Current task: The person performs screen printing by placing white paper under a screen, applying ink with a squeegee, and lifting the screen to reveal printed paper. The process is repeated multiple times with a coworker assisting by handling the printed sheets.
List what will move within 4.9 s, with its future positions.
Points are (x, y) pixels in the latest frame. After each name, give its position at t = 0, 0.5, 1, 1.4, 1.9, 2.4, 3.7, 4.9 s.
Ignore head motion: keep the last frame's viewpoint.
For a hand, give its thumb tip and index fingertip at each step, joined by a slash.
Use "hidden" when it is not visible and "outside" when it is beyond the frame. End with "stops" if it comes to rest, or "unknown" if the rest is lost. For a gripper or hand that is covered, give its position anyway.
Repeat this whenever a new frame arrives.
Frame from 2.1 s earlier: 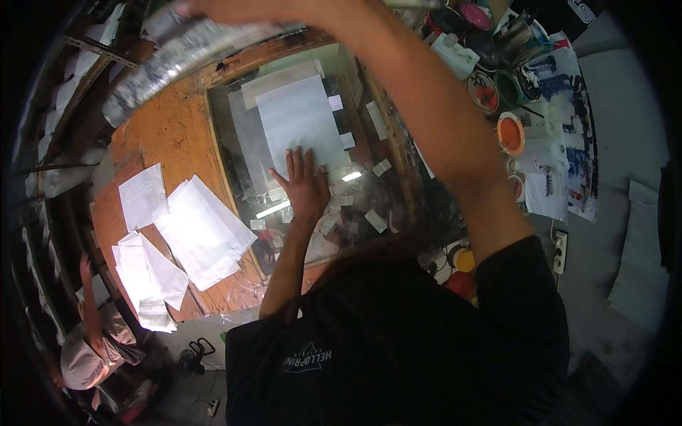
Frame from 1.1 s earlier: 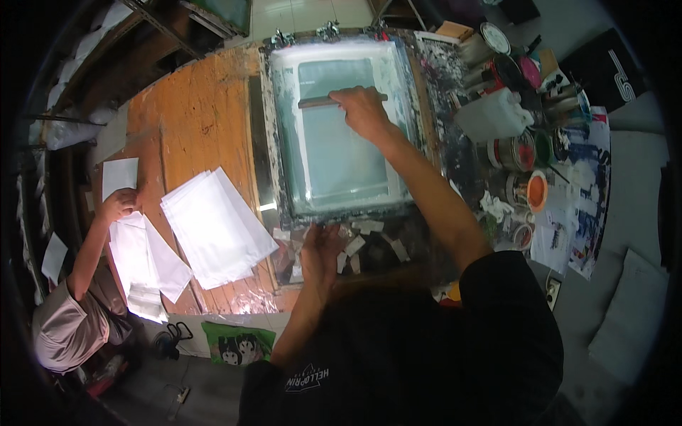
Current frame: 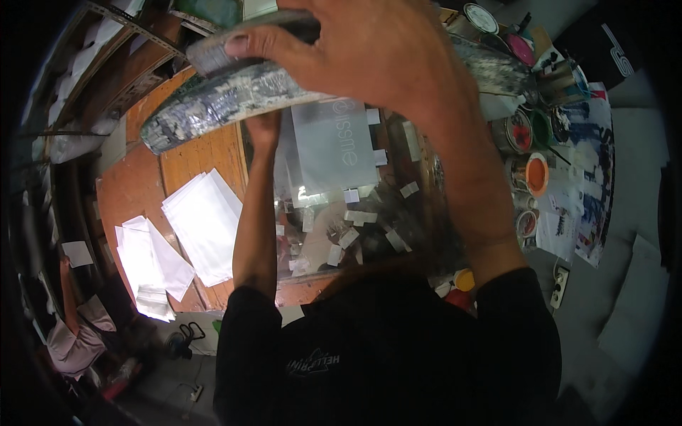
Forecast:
hinged screen printing frame: (320, 75) (284, 25) (298, 33) (280, 22) (292, 27) (333, 124) (331, 126) (253, 26)
wooden squeegee: (250, 43) (239, 24) (227, 4) outside (217, 3) (334, 174) (341, 181) hidden
white sheet: (332, 144) (235, 157) (131, 211) (131, 211) (131, 211) (131, 211) (131, 211) hidden
white sheet: (205, 224) (205, 224) (266, 184) (356, 126) (350, 149) hidden hidden (133, 213)
left hand: (271, 99)/(266, 92) (184, 170)/(180, 167) (316, 180)/(298, 161) (348, 165)/(332, 144) (351, 181)/(340, 160) (301, 212)/(311, 207) (303, 217)/(311, 215) (195, 227)/(174, 229)
right hand: (255, 39)/(303, 28) outside (207, 3)/outside outside outside (341, 178)/(327, 151) (342, 187)/(319, 162) outside

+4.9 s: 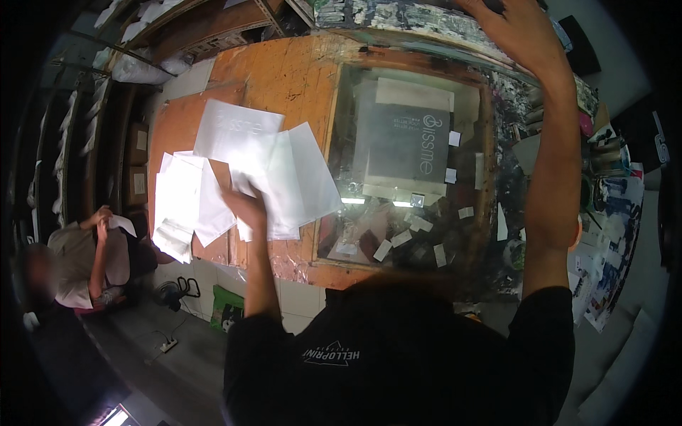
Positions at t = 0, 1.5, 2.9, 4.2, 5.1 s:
hinged screen printing frame: (437, 27) (421, 135) (455, 113) (469, 55) (423, 27)
white sheet: hidden (273, 185) (273, 185) (277, 187) (423, 144)
left hand: (257, 178)/(236, 173) (373, 206)/(379, 206) (369, 151)/(374, 137) (313, 195)/(289, 182) (414, 187)/(406, 164)
right hand: outside/(475, 1) (439, 121)/(433, 109) (425, 115)/(450, 105) outside/(474, 4) outside/(469, 2)

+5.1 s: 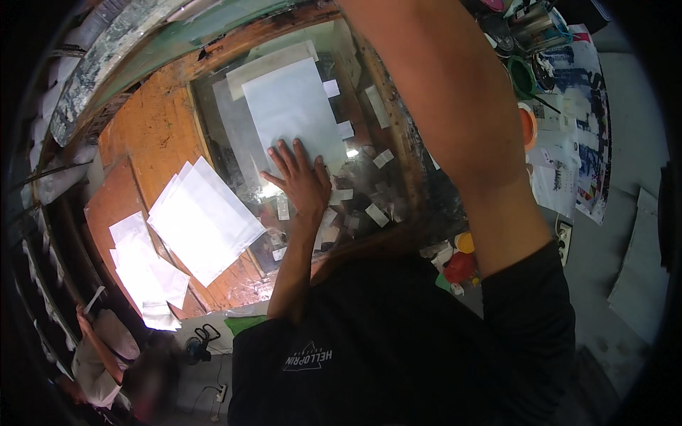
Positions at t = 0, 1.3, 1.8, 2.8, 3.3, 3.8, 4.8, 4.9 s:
hinged screen printing frame: (170, 32) (290, 103) (290, 103) (223, 36) (207, 9) (196, 31) (289, 105) (289, 105)
wooden squeegee: hidden (301, 150) (268, 55) (129, 26) (119, 30) (109, 35) (293, 134) (294, 119)
white sheet: (293, 117) hidden hidden (287, 117) (130, 210) stops
white sheet: hidden (195, 222) (195, 222) (195, 222) (195, 222) (287, 111) hidden hidden
left hand: (316, 160)/(296, 142) (273, 198)/(289, 198) (276, 197)/(292, 200) (250, 98)/(246, 93) (173, 227)/(156, 234) (329, 134)/(319, 111) (254, 225)/(262, 203) (266, 214)/(277, 201)

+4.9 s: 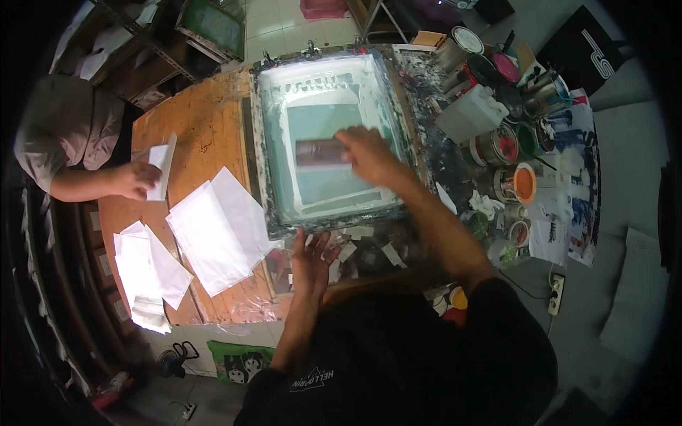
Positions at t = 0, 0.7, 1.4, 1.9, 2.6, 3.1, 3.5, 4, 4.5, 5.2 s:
hinged screen printing frame: (332, 138) (332, 138) (336, 120) (316, 58) (304, 48) (292, 41) (332, 69) (331, 138) stops
wooden squeegee: (337, 151) (333, 151) (316, 156) (255, 22) (254, 13) (253, 7) (267, 46) (340, 187) (324, 137) (342, 193)
white sheet: hidden hidden hidden (333, 148) (168, 203) stops
white sheet: (226, 224) (226, 224) (226, 224) (226, 224) (276, 176) (340, 143) (346, 154) hidden hidden hidden
left hand: (295, 231)/(303, 224) (304, 230)/(313, 224) (274, 210)/(280, 197) (291, 124)/(290, 120) (319, 200)/(306, 181) (343, 192)/(328, 171) (338, 197)/(323, 174) (304, 220)/(311, 222) (303, 221)/(312, 227) (298, 228)/(305, 226)
right hand: (346, 148)/(340, 141) (344, 160)/(327, 150) (311, 158)/(325, 131) (284, 2)/(344, 24) (274, 10)/(317, 7) outside (280, 49)/(311, 38) (346, 191)/(328, 169) (331, 138)/(313, 120) (334, 202)/(320, 176)

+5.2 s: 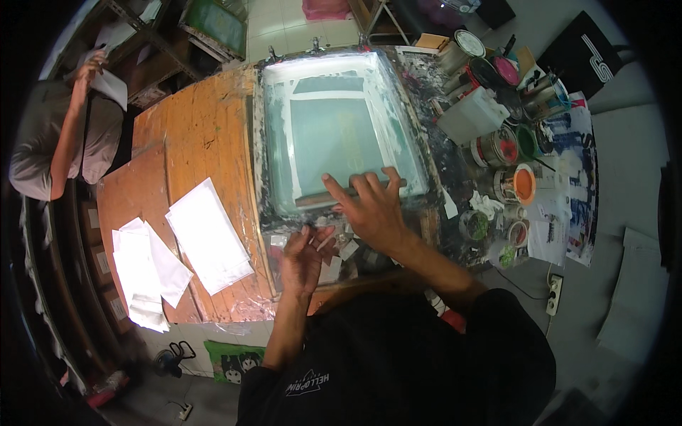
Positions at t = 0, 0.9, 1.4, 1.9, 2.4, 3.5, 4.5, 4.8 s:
hinged screen printing frame: (339, 136) (293, 37) (310, 49) (334, 44) (360, 89) (334, 143) (333, 77) (314, 54)
wooden squeegee: (347, 194) hidden hidden outside (291, 58) (341, 179) (273, 34) (272, 27)
white sheet: hidden (238, 157) (150, 62) stops
white sheet: (209, 235) (209, 235) (253, 183) (334, 146) (339, 155) hidden (335, 158) (305, 149)
left hand: (302, 228)/(309, 227) (196, 164)/(195, 166) (300, 209)/(287, 190) (347, 187)/(335, 167) (345, 205)/(336, 183) (314, 233)/(320, 227) (295, 120)/(292, 113) (250, 139)/(248, 139)
right hand: (339, 204)/(326, 177) outside (303, 5)/(327, 0) outside/(333, 10) (308, 76)/(324, 52) (347, 188)/(333, 177) (298, 12)/(354, 34) outside/(361, 17)

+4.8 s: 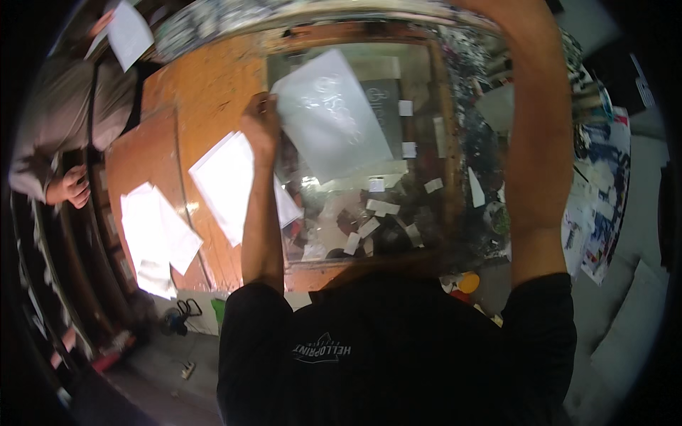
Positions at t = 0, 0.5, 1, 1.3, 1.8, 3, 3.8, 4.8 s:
hinged screen printing frame: (352, 13) (366, 10) outside outside (392, 86) (360, 114) (387, 53) (354, 10)
wooden squeegee: outside outside outside outside (345, 71) (356, 60) outside outside
white sheet: (330, 115) (171, 162) (171, 162) (171, 162) (171, 162) (171, 162) (171, 162) hidden
white sheet: (232, 186) (263, 177) (363, 113) (364, 123) (374, 151) hidden (371, 127) (205, 161)
white sheet: hidden hidden (252, 180) (252, 180) (252, 180) (252, 180) (252, 180) (359, 114)
left hand: (269, 102)/(268, 102) (303, 190)/(287, 172) (386, 148)/(379, 124) (374, 171)/(360, 149) (358, 189)/(340, 161) (323, 200)/(334, 205) (317, 86)/(312, 77) (392, 153)/(387, 127)
right hand: outside outside outside outside (338, 89)/(369, 68) (360, 69)/(345, 49) outside outside

